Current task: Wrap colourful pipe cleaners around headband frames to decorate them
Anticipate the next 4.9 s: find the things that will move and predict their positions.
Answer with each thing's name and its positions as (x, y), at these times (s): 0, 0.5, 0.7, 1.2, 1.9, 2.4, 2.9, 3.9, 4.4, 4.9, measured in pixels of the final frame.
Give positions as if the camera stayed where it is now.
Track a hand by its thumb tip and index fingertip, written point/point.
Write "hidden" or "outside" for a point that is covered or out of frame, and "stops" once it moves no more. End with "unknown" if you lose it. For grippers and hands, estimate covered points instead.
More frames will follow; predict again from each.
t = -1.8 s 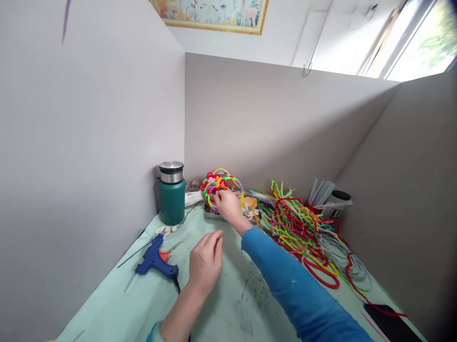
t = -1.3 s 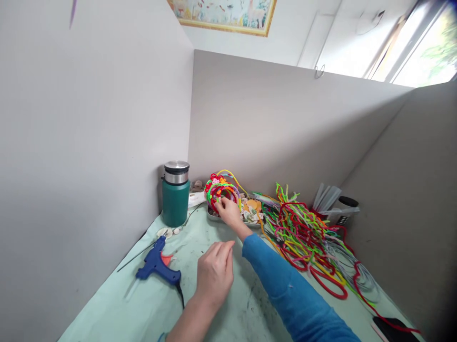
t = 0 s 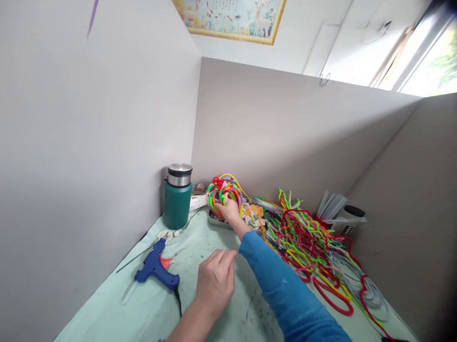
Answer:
bunch of decorated colourful headbands: (224, 194) (227, 194) (226, 194) (227, 194) (232, 193) (230, 193) (228, 194) (230, 194) (250, 190) (233, 189)
right hand: (217, 204)/(218, 204) (224, 201)/(223, 200) (216, 200)/(217, 199) (208, 197)/(211, 201) (226, 195)/(226, 195) (218, 199)/(222, 194) (211, 202)/(216, 195) (216, 205)/(219, 197) (244, 189)/(246, 189) (216, 191)/(221, 188)

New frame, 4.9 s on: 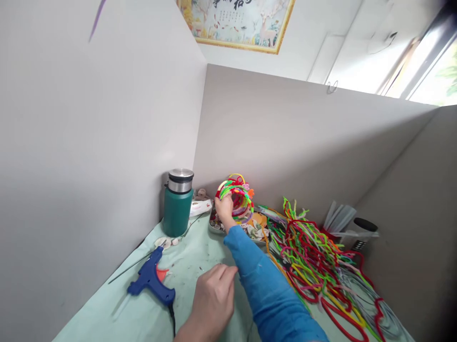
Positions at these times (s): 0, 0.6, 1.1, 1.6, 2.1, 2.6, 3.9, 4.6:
bundle of grey headband frames: (375, 302) (375, 302) (375, 302) (375, 302) (375, 302) (369, 299) (307, 287) (294, 315)
left hand: (229, 278)/(239, 272) (230, 278)/(240, 272) (238, 282)/(240, 275) (306, 321)/(304, 328) (299, 313)/(297, 317) (297, 313)/(296, 317) (309, 292)/(305, 287) (289, 293)/(284, 280)
right hand: (218, 198)/(224, 194) (211, 211)/(217, 207) (281, 287)/(275, 285) (299, 292)/(298, 284) (310, 288)/(308, 286) (372, 318)/(364, 302) (311, 284)/(306, 286) (319, 273)/(313, 263)

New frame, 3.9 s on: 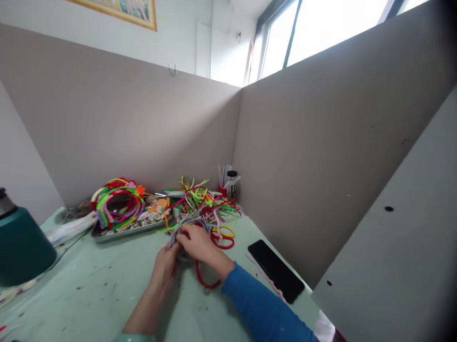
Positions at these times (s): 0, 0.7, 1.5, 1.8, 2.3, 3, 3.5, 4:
bundle of grey headband frames: (187, 237) (158, 266) (147, 281) (155, 288) (159, 287) (150, 273) (171, 244) (179, 240)
tangled pile of colourful pipe cleaners: (203, 206) (199, 211) stops
left hand: (184, 240)/(183, 239) (146, 254)/(146, 247) (126, 248)/(117, 270) (136, 255)/(134, 268) (135, 263)/(149, 258) (127, 260)/(132, 259) (164, 266)/(170, 258) (108, 239)/(120, 237)
right hand: (181, 235)/(181, 238) (201, 223)/(199, 217) (167, 257)/(153, 255) (167, 249)/(165, 261) (198, 202)/(196, 203) (148, 307)/(153, 302) (165, 235)/(164, 238) (180, 227)/(178, 235)

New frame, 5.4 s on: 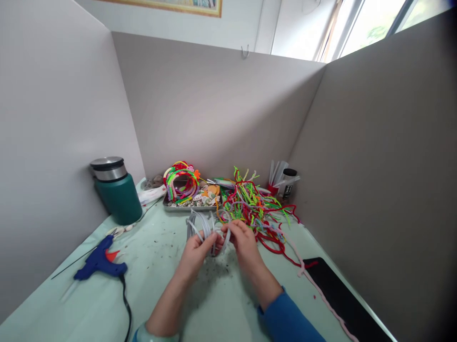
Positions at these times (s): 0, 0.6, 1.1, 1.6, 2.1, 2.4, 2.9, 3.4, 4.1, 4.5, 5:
bundle of grey headband frames: (206, 231) (216, 236) (219, 238) (219, 239) (220, 240) (220, 240) (220, 240) (217, 241) (289, 245) (300, 233) (290, 219)
left hand: (219, 234)/(221, 239) (225, 242)/(226, 256) (222, 239)/(226, 249) (226, 246)/(226, 259) (221, 241)/(226, 249) (222, 242)/(227, 251) (226, 247)/(224, 266) (229, 260)/(232, 266) (227, 256)/(231, 245) (230, 259)/(235, 260) (229, 258)/(233, 258)
right hand: (230, 223)/(229, 230) (219, 231)/(224, 241) (224, 230)/(227, 236) (218, 234)/(222, 242) (222, 233)/(227, 239) (224, 230)/(222, 237) (218, 235)/(214, 240) (213, 239)/(213, 241) (277, 216)/(280, 224) (285, 213)/(291, 218) (300, 213)/(304, 209)

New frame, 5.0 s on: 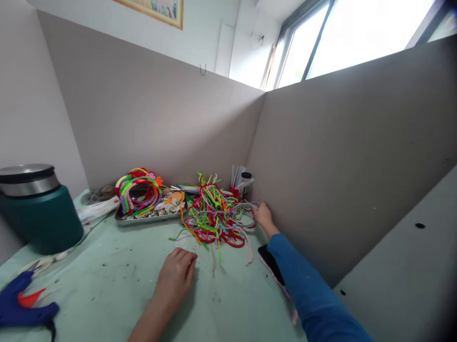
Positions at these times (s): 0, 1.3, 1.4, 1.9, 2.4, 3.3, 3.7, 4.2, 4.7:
single grey headband frame: hidden (246, 209) (246, 204) (211, 261) (175, 265) (181, 262) (175, 262) (170, 264) (170, 264)
green pipe cleaner: (179, 237) (179, 237) (179, 237) (179, 237) (179, 237) (179, 237) (181, 235) (204, 214) (179, 251)
left hand: (194, 261)/(198, 261) (195, 263)/(198, 265) (194, 264)/(198, 265) (188, 249)/(192, 249) (165, 244)/(169, 248) (173, 250)/(177, 237) (170, 250)/(173, 242) (166, 256)/(167, 243) (182, 245)/(184, 246)
right hand: (255, 210)/(258, 206) (253, 200)/(253, 203) (255, 200)/(254, 203) (209, 232)/(208, 237) (189, 246)/(186, 251) (187, 254)/(180, 252) (192, 236)/(187, 235) (209, 206)/(208, 209) (193, 238)/(191, 242)

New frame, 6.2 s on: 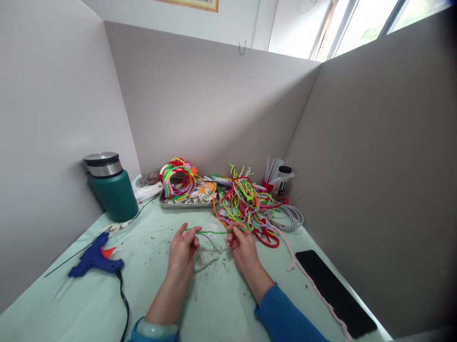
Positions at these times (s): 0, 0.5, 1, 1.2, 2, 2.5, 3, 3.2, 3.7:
green pipe cleaner: (213, 233) (212, 232) (216, 249) (222, 284) (222, 299) (212, 308) (208, 310) (202, 308) (212, 310)
left hand: (198, 229)/(188, 222) (188, 227)/(188, 222) (191, 226)/(195, 226) (209, 235)/(213, 239) (220, 241)/(218, 248) (220, 240)/(217, 247) (217, 240)/(215, 248) (218, 243)/(218, 249) (219, 240)/(219, 246)
right hand: (235, 227)/(235, 225) (243, 224)/(236, 224) (247, 220)/(237, 225) (230, 228)/(223, 233) (221, 238)/(219, 239) (219, 238)/(218, 241) (221, 241)/(219, 242) (224, 239)/(221, 240) (224, 234)/(221, 236)

